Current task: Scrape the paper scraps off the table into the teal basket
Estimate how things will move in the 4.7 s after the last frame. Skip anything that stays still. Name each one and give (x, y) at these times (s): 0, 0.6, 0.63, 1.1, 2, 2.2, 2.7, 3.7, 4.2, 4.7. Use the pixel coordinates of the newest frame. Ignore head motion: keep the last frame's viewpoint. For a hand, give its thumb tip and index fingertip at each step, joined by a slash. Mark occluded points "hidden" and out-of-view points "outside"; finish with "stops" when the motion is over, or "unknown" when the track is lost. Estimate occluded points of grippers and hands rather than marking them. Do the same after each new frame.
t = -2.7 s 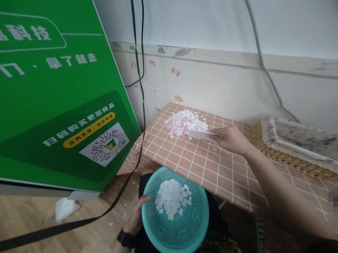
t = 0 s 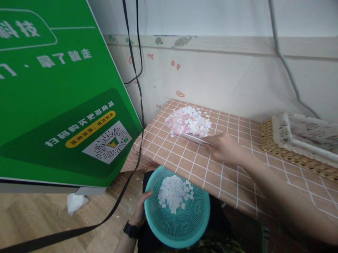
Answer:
teal plastic basket: (177, 207) (177, 207) (177, 207) (177, 207) (177, 206) (177, 207) (176, 206) (177, 207) (181, 216) (184, 221)
white scraper card: (199, 140) (199, 138) (198, 139) (198, 140) (210, 137) (209, 138) (218, 140) (219, 152) (221, 161) (220, 164)
left hand: (152, 191)/(157, 192) (152, 191)/(157, 192) (152, 191)/(157, 192) (152, 191)/(157, 193) (153, 191)/(157, 193) (153, 191)/(156, 193) (153, 191)/(156, 194) (154, 194)/(158, 194) (154, 199)/(160, 199) (154, 204)/(161, 202)
right hand: (208, 143)/(202, 145) (208, 142)/(204, 144) (207, 142)/(202, 144) (208, 142)/(201, 143) (220, 138)/(219, 141) (220, 138)/(222, 143) (229, 140)/(230, 144) (231, 152)/(233, 155) (234, 163)/(231, 164) unknown

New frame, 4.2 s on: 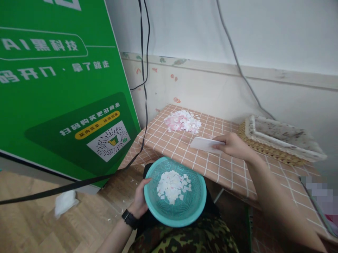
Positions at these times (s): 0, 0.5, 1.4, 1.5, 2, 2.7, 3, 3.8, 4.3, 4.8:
teal plastic basket: (175, 192) (177, 194) (178, 194) (178, 194) (178, 194) (173, 194) (172, 193) (167, 190) (166, 189) (170, 193)
white scraper card: (206, 145) (205, 147) (203, 152) (204, 154) (197, 164) (196, 134) (190, 134) (186, 134) (190, 139) (177, 145)
left hand: (153, 179)/(158, 179) (153, 181)/(159, 181) (154, 180)/(160, 179) (154, 180)/(160, 179) (153, 179)/(161, 178) (150, 178)/(155, 179) (150, 178)/(154, 179) (144, 177)/(148, 177) (143, 177)/(147, 176) (149, 178)/(152, 179)

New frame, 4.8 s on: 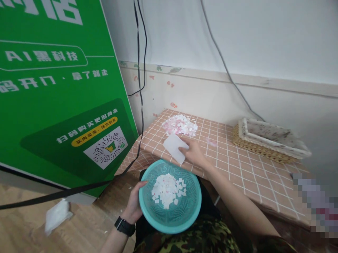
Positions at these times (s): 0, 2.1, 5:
white scraper card: (175, 148) (204, 134) (194, 130)
right hand: (181, 147)/(177, 137) (207, 134)/(210, 131) (200, 127)/(194, 124)

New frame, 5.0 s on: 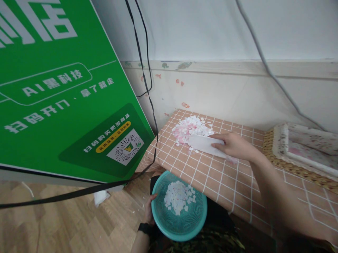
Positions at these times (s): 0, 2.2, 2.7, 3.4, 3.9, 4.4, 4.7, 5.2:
teal plastic basket: hidden hidden hidden (178, 207) (176, 203) (175, 203) (175, 203) (170, 200)
white scraper card: (206, 145) (206, 146) (200, 149) (207, 158) (204, 166) (201, 164) (194, 175) (193, 162)
right hand: (214, 144)/(207, 138) (214, 146)/(205, 140) (206, 148)/(200, 146) (213, 161)/(210, 155) (212, 164)/(208, 157) (207, 164)/(205, 154) (201, 173)/(197, 162) (198, 162)/(196, 151)

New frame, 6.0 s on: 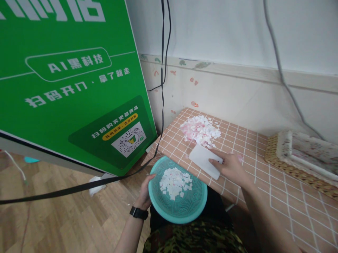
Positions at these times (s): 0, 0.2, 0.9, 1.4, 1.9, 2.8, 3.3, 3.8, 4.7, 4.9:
teal plastic basket: (177, 190) (178, 191) (178, 191) (178, 191) (179, 191) (175, 199) (179, 230) (195, 230) (196, 228) (196, 227)
white scraper card: (205, 161) (208, 160) (199, 163) (196, 161) (197, 166) (210, 165) (209, 178) (211, 175) stops
left hand: (157, 175)/(160, 176) (157, 175)/(160, 175) (156, 175)/(161, 175) (157, 175)/(161, 174) (157, 175)/(162, 175) (153, 181)/(159, 180) (149, 197)/(152, 200) (164, 191)/(170, 195) stops
right hand: (212, 158)/(207, 149) (214, 157)/(210, 148) (206, 160)/(199, 151) (203, 159)/(197, 150) (205, 164)/(199, 155) (219, 163)/(218, 155) (218, 180)/(214, 171) (201, 190)/(197, 194) (202, 185)/(198, 189) (198, 186)/(199, 190)

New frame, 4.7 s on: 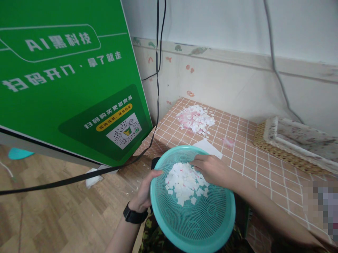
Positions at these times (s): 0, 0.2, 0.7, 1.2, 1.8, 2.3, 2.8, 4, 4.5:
right hand: (198, 166)/(194, 170) (195, 167)/(195, 171) (195, 167)/(195, 173) (197, 167)/(192, 171) (209, 154)/(201, 158) (227, 141)/(224, 139) (206, 170)/(205, 176) (207, 168)/(206, 172) (224, 139)/(221, 140)

